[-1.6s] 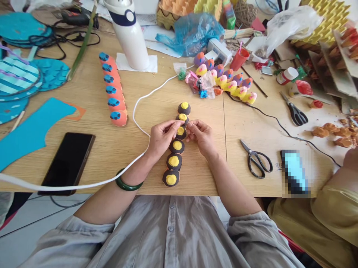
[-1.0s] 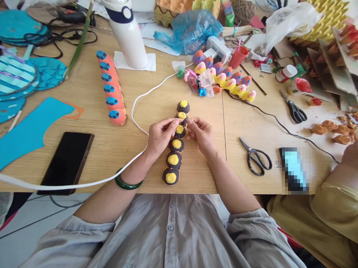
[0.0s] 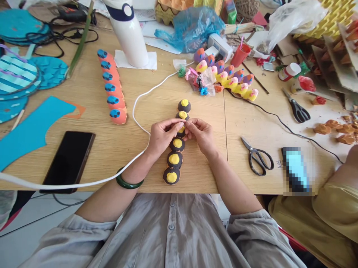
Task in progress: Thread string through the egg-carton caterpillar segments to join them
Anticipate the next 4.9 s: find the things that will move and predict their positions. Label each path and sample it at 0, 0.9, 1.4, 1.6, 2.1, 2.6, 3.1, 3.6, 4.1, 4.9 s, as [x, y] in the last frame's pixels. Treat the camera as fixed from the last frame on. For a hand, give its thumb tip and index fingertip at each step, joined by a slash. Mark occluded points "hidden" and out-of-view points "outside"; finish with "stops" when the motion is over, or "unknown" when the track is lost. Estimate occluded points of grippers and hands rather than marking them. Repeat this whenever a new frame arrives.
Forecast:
left hand: [183, 123]/[185, 121] [182, 121]/[184, 121] [184, 123]/[186, 124] [183, 124]/[186, 124] [184, 125]/[187, 126] [184, 123]/[180, 136] [184, 124]/[185, 128] stops

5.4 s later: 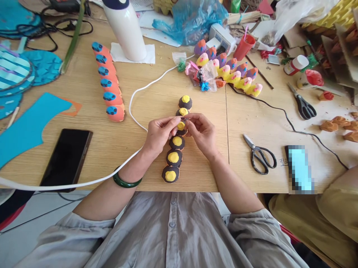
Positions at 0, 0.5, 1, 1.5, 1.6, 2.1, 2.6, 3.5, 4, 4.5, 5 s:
small dark string-like piece: [183, 118] [183, 118] [183, 119] [183, 119] [183, 119] [183, 120] [183, 118] [185, 119] [184, 120] [191, 115] [192, 98]
left hand: [181, 117]/[183, 124] [182, 116]/[179, 129] [183, 118]/[181, 128] [183, 117]/[179, 129] [183, 118]/[178, 129] [184, 119]/[182, 125] [181, 115]/[180, 126] [182, 118]/[185, 121] [182, 120]/[183, 121] [175, 112]/[181, 114] [174, 111]/[177, 110]
right hand: [184, 120]/[184, 118] [184, 121]/[184, 118] [184, 121]/[183, 118] [184, 121]/[182, 118] [184, 120]/[182, 118] [183, 121]/[181, 120] [187, 118]/[185, 118] [185, 118]/[186, 123] [182, 120]/[185, 123] [191, 110]/[193, 115] [192, 96]/[194, 101]

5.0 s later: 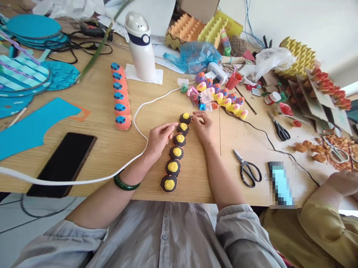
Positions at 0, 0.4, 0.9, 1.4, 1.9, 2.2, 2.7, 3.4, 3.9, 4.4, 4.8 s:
small dark string-like piece: [192, 115] [191, 113] [189, 115] [189, 115] [187, 114] hidden hidden hidden hidden [183, 125] [178, 127]
left hand: [177, 125]/[178, 124] [185, 137]/[181, 125] [185, 140]/[180, 132] [184, 140]/[181, 134] [184, 139]/[181, 134] [184, 140]/[181, 134] [184, 140]/[181, 134] [184, 139]/[181, 133] [166, 113]/[173, 117] [157, 110]/[179, 112] [172, 122]/[184, 115]
right hand: [192, 114]/[193, 118] [191, 114]/[191, 118] [189, 115]/[190, 118] [188, 115]/[189, 118] [187, 115]/[188, 116] [192, 111]/[191, 114] [192, 126]/[185, 114] [196, 123]/[191, 119] [195, 123]/[190, 121] [185, 129]/[182, 123] [179, 130]/[177, 128]

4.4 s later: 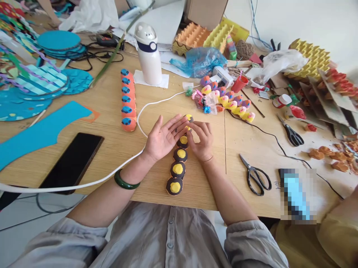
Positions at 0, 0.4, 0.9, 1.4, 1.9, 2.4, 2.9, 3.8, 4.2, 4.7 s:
small dark string-like piece: [187, 127] [181, 128] [187, 134] [187, 135] [189, 134] [190, 134] [192, 132] [187, 136] [191, 136] [194, 135]
left hand: [161, 112]/[183, 114] [175, 123]/[187, 116] [188, 134]/[186, 137] [188, 134]/[186, 138] [188, 133]/[186, 140] [184, 130]/[183, 135] [183, 133]/[184, 132] [187, 134]/[186, 140] [185, 131]/[187, 138] [183, 132]/[186, 136]
right hand: [188, 131]/[185, 125] [183, 132]/[181, 130] [188, 136]/[185, 134] [189, 137]/[187, 136] [188, 138]/[187, 137] [194, 134]/[192, 135] [195, 131]/[194, 133] [188, 139]/[185, 134] [195, 134]/[192, 140] [197, 129]/[196, 139]

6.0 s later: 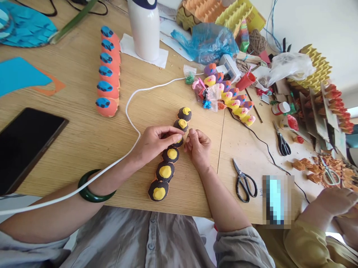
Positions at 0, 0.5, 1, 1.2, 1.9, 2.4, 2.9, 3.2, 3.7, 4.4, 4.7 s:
right hand: [190, 129]/[187, 143] [189, 131]/[182, 145] [187, 131]/[185, 136] [190, 129]/[186, 137] [188, 130]/[183, 139] [185, 132]/[182, 141] [185, 131]/[182, 142] [183, 132]/[183, 140] [184, 132]/[181, 140] [183, 132]/[181, 139] [182, 136]/[186, 134]

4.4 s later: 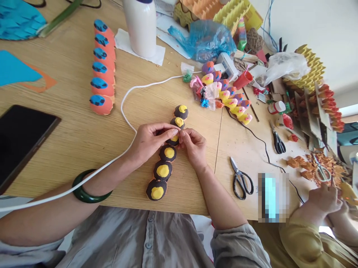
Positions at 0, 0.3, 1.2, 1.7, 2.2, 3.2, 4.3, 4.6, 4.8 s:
left hand: [180, 129]/[180, 130] [180, 127]/[178, 130] [182, 133]/[181, 134] [182, 133]/[181, 134] [179, 130]/[176, 139] [181, 130]/[178, 135] [179, 133]/[183, 126] [182, 136]/[183, 132] [182, 136]/[182, 134]
right hand: [182, 129]/[179, 136] [181, 133]/[185, 131] [183, 132]/[178, 131] [181, 133]/[180, 131] [181, 132]/[179, 131] [178, 136]/[176, 129] [183, 132]/[180, 137] [183, 131]/[182, 142] [184, 130]/[181, 144]

